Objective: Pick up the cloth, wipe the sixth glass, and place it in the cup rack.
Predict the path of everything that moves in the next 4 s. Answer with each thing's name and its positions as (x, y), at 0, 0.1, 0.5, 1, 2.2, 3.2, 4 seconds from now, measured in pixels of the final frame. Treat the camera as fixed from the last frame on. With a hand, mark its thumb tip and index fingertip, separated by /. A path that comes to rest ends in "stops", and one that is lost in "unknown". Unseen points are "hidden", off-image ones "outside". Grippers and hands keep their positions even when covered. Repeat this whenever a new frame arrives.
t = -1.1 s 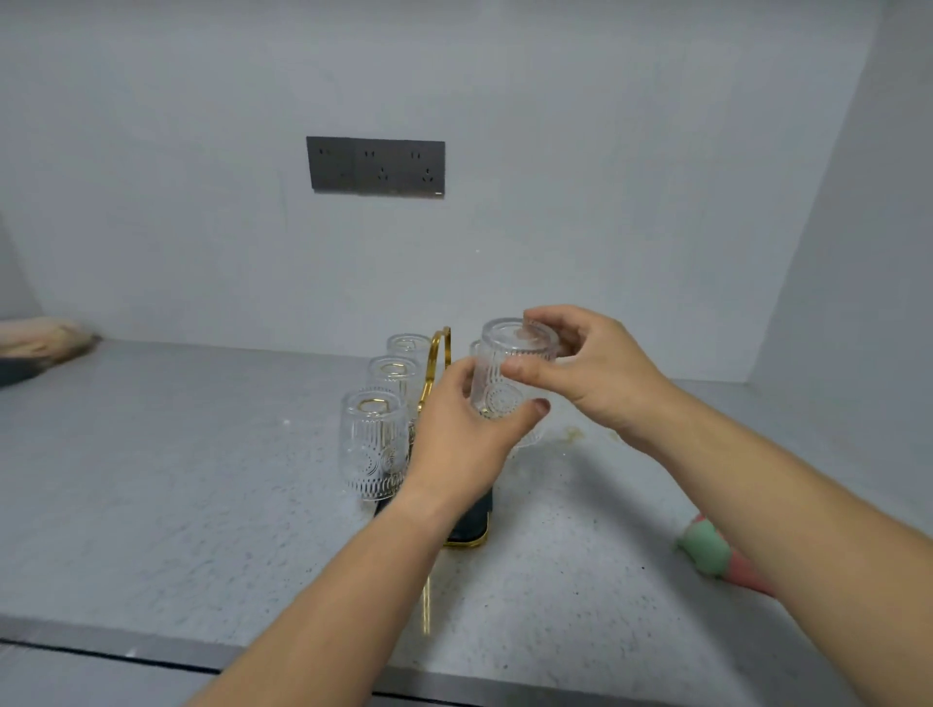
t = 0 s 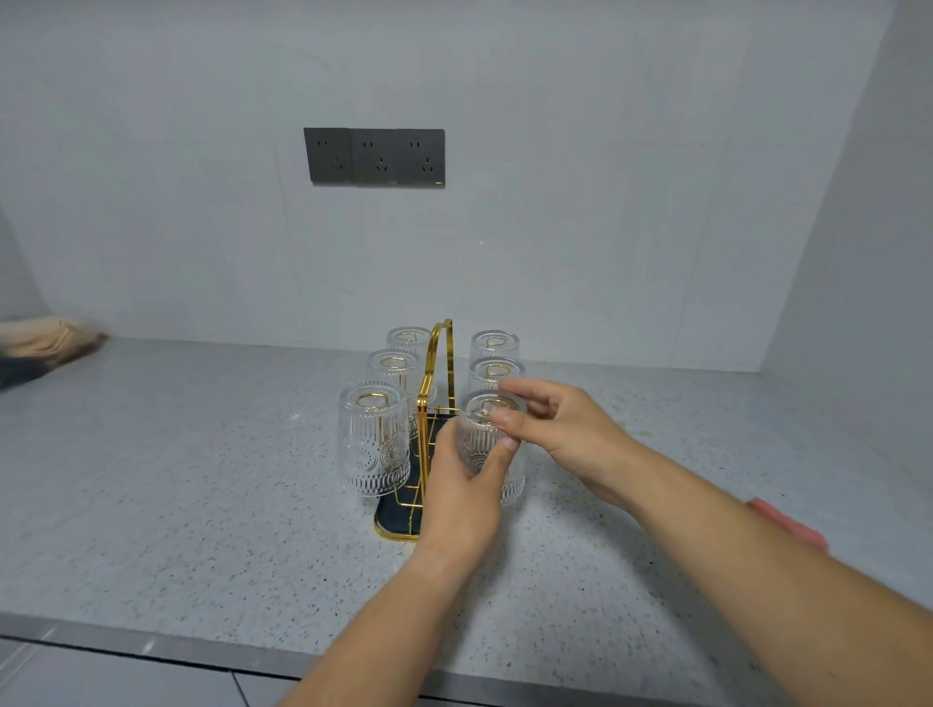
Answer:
pink and green cloth: (789, 525) (789, 525) (780, 531) (771, 538) (932, 603) outside outside
left hand: (510, 435)/(483, 405) (512, 434)/(483, 403) (535, 474)/(484, 436) (725, 522)/(685, 508) (895, 604)/(873, 579) outside outside
right hand: (489, 419)/(495, 382) (491, 417)/(495, 382) (546, 412)/(544, 389) (785, 519)/(787, 514) outside outside outside

